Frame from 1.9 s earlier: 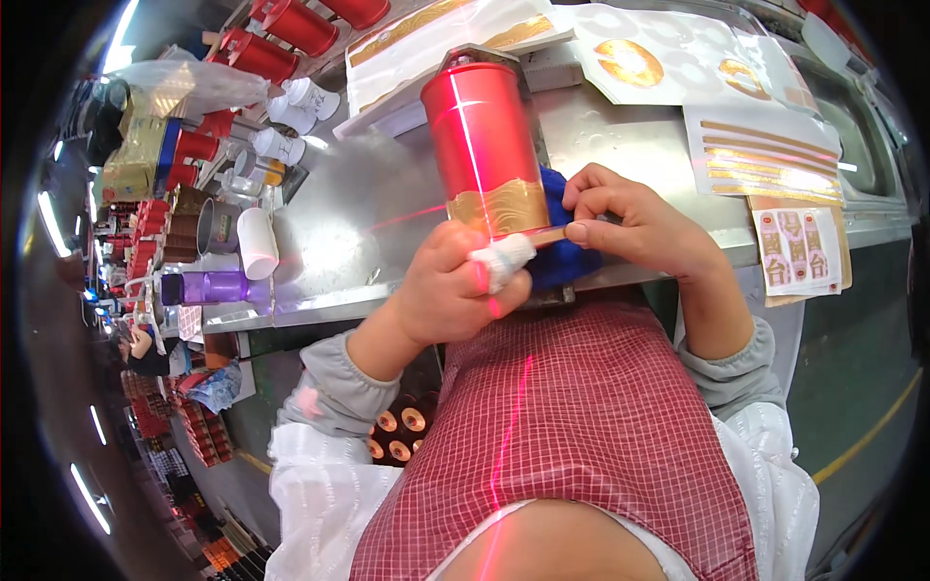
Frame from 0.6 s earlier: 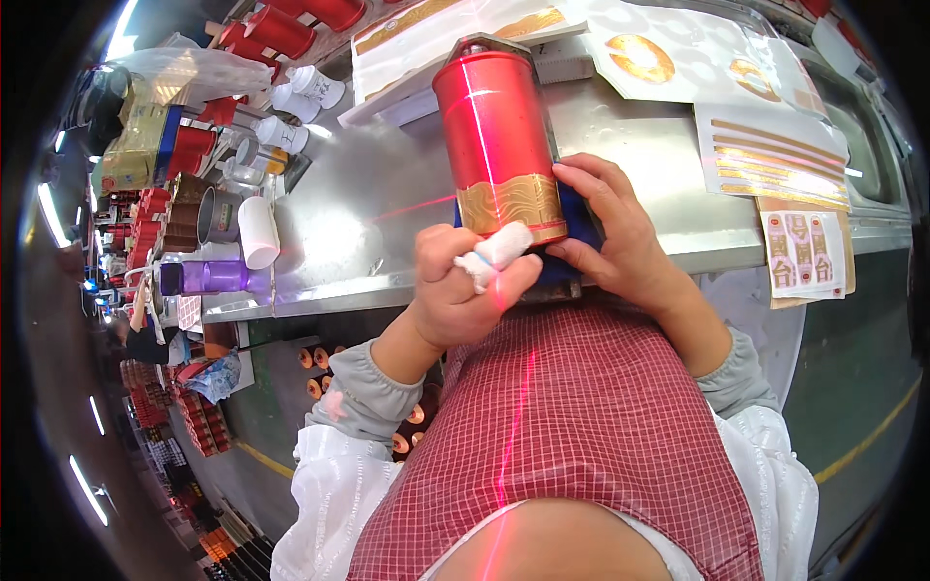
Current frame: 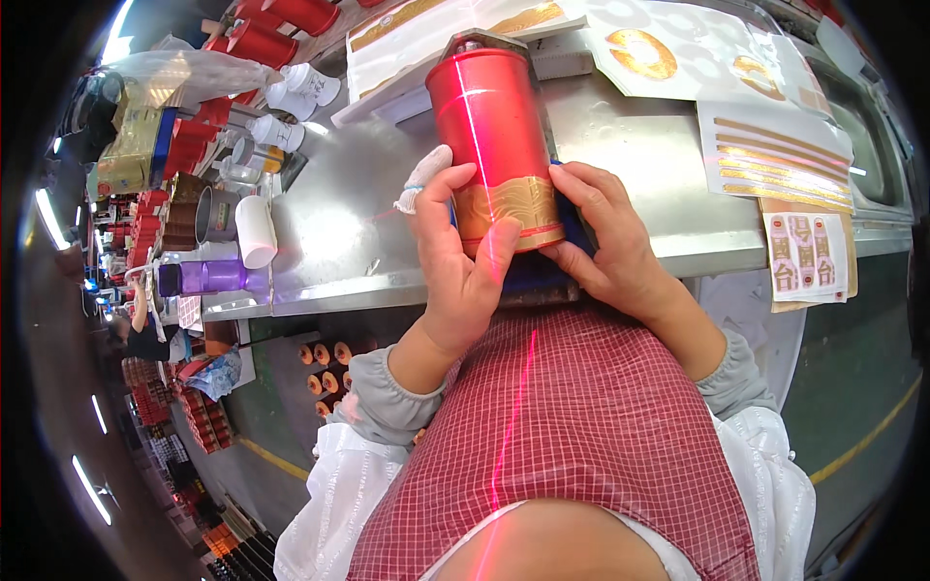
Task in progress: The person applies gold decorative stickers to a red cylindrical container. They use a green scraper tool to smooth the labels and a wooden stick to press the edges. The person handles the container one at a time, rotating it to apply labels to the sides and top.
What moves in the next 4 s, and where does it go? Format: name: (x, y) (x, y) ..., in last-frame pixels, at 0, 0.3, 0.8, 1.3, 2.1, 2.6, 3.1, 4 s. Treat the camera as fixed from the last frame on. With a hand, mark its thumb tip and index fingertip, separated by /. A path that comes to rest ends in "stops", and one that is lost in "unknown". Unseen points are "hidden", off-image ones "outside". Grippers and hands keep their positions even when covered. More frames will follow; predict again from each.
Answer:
left hand: (509, 225)/(459, 164) (521, 229)/(463, 165) (483, 223)/(451, 165) (468, 231)/(442, 161) (504, 218)/(447, 162) (529, 226)/(439, 152) (527, 222)/(433, 145) (534, 259)/(551, 226)

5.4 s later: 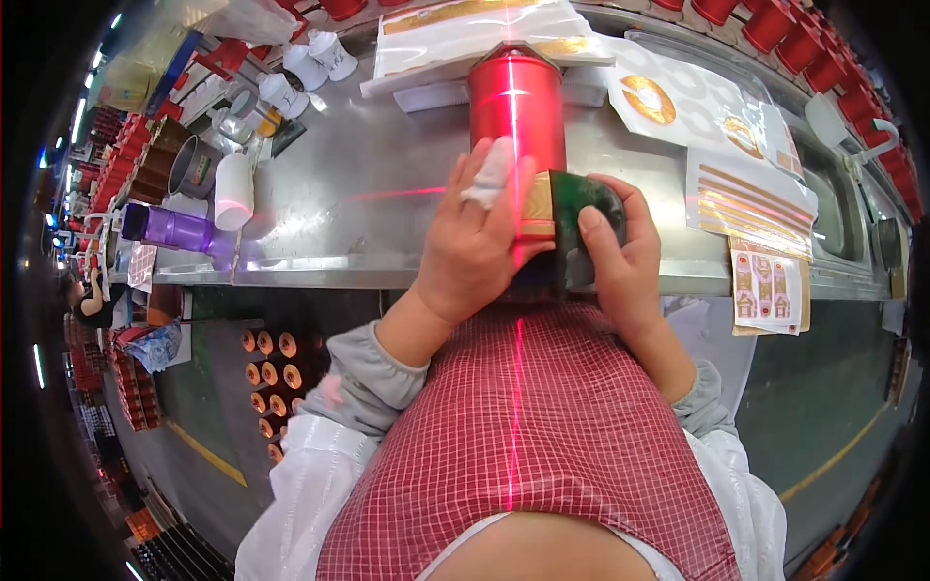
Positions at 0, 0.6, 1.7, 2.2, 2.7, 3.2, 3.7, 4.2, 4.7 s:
red bottle with gold wave band: (519, 138) (505, 148) (452, 189) (505, 188) (516, 171) stops
green scraper: (586, 225) (567, 232) hidden hidden hidden (562, 142) (578, 137) (574, 141) (570, 140)
square gold character sticker: hidden hidden (784, 176) (741, 143) (616, 79) (523, 142) (532, 146) (523, 146) (518, 148)
left hand: (537, 238)/(515, 158) (468, 244)/(439, 183) (434, 276)/(392, 219) (494, 273)/(447, 206) (527, 267)/(479, 179) (504, 175)/(464, 113) (516, 132)/(475, 94) (502, 127)/(481, 97) (504, 137)/(472, 99)
right hand: (578, 216)/(583, 185) (575, 233)/(582, 204) (797, 185)/(800, 186) (698, 76)/(701, 70) (620, 72)/(632, 76) (520, 138)/(538, 130) (541, 131)/(558, 128) (532, 138)/(558, 129) (533, 150)/(558, 131)

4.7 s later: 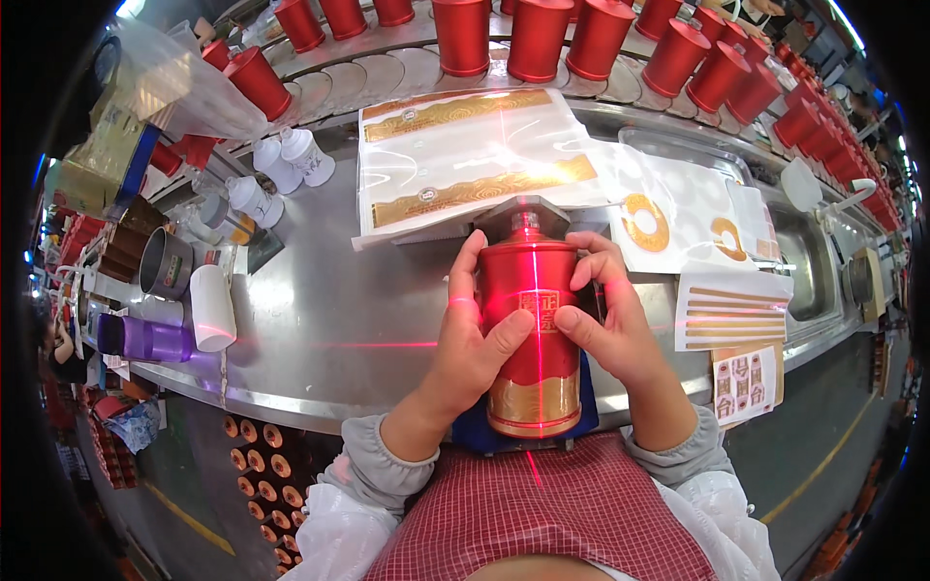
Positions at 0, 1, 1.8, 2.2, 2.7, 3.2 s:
left hand: (529, 310)/(482, 236) (534, 310)/(478, 234) (522, 308)/(477, 234) (518, 300)/(482, 233) (520, 297)/(485, 232) (489, 285)/(483, 235)
right hand: (555, 317)/(576, 285) (546, 313)/(573, 282) (544, 311)/(573, 281) (550, 299)/(574, 281) (561, 291)/(579, 261) (565, 340)/(573, 324)

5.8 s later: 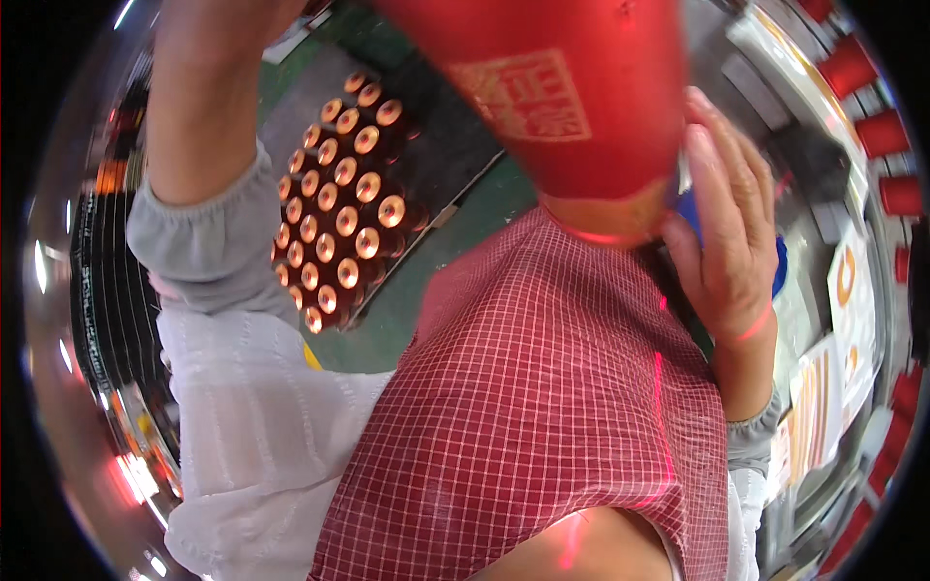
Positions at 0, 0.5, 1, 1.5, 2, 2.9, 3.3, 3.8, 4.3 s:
red bottle with gold wave band: hidden (378, 154) (388, 181) (384, 213) hidden hidden hidden hidden hidden
plain red bottle: hidden hidden hidden (810, 21) hidden (715, 80) (710, 84) (707, 97) (654, 95)
gold ring sticker: (861, 349) (861, 349) (861, 349) (861, 349) (861, 349) (861, 349) (861, 349) (861, 349) (841, 348)
right hand: (673, 211)/(683, 136) (663, 113)/(645, 70) (848, 153)/(840, 121) unknown

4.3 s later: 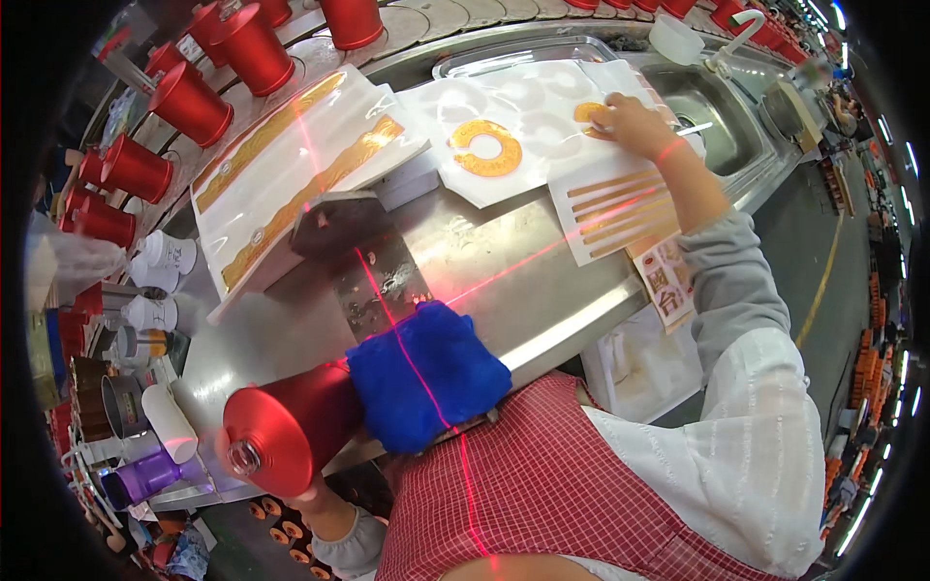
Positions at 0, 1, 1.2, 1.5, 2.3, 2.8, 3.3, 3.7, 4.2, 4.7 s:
plain red bottle: (291, 428) (293, 432) (294, 431) (293, 430) (292, 434) (296, 407) (281, 408) (282, 401) stops
green scraper: hidden hidden hidden hidden hidden hidden hidden (349, 400) (326, 372) (321, 362)
gold ring sticker: (594, 121) (565, 100) (565, 98) (552, 82) (558, 61) (432, 96) (258, 436) (262, 428) stops
left hand: (300, 490)/(217, 426) (301, 509)/(215, 435) (301, 512)/(215, 439) (304, 513)/(216, 436) (302, 503)/(221, 441) (342, 454)/(242, 374) (276, 463)/(230, 376) (274, 435)/(234, 365) stops
right hand: (599, 127)/(587, 119) (565, 82)/(560, 69) (566, 74)/(567, 66) (568, 70)/(561, 64) (567, 53)/(576, 51) (456, 57)/(444, 57) (290, 379)/(310, 374) (297, 370)/(304, 362) (291, 383)/(289, 357) (292, 377)/(284, 352)

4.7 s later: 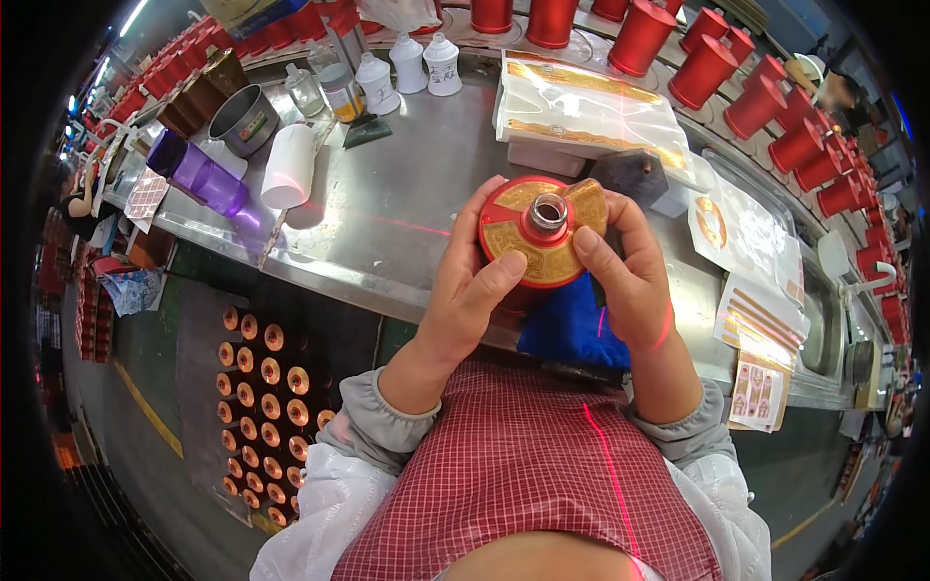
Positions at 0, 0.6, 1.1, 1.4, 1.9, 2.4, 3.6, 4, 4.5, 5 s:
plain red bottle: (538, 241) (539, 240) (539, 237) (538, 237) (536, 225) (530, 221) (526, 211) (523, 201) (522, 206) (525, 211)
green scraper: (612, 247) (609, 251) (608, 245) (604, 248) (600, 240) (604, 233) (591, 242) (592, 207) (587, 238) (596, 214)
gold ring sticker: (543, 235) (545, 234) (545, 231) (544, 230) (540, 221) (536, 215) (530, 203) (527, 193) (523, 198) (528, 201)
left hand: (522, 253)/(500, 180) (520, 253)/(502, 182) (517, 247)/(500, 178) (510, 232)/(504, 180) (543, 285)/(528, 245) (536, 282)/(544, 261) (547, 269)/(548, 261) (561, 267)/(551, 243) (531, 225)/(478, 172) (539, 239)/(480, 160)
right hand: (580, 235)/(574, 216) (566, 249)/(573, 208) (571, 242)/(572, 203) (561, 245)/(571, 198) (560, 238)/(570, 195) (572, 226)/(568, 202) (567, 201)/(550, 177) (564, 209)/(558, 178) (559, 188)/(547, 159) (560, 212)/(562, 182)

